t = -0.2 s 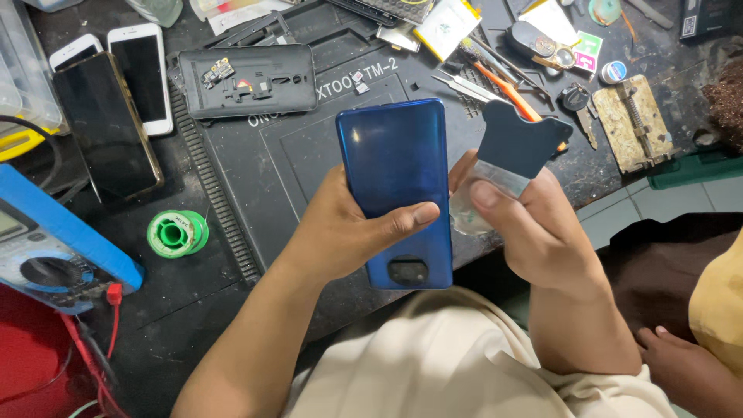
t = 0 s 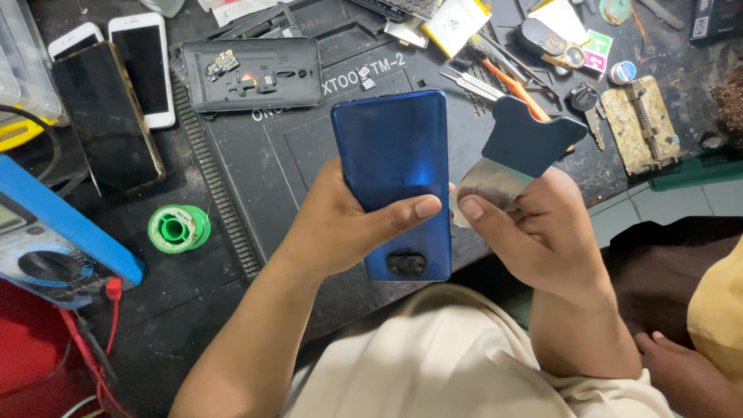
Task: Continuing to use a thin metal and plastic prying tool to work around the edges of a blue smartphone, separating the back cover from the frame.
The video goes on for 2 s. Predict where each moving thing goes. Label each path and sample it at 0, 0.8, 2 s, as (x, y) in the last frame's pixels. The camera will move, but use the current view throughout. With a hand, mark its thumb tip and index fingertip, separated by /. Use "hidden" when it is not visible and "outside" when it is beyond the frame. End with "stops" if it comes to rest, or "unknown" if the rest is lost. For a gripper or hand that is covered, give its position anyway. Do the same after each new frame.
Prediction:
blue smartphone: (397, 185) (400, 182) (420, 193)
metal prying tool with dark plastic handle: (519, 154) (523, 172) (517, 175)
left hand: (435, 205)/(429, 188) (438, 204)/(443, 184) (450, 195)/(406, 129)
right hand: (468, 198)/(461, 206) (461, 206)/(466, 217) (472, 205)/(477, 226)

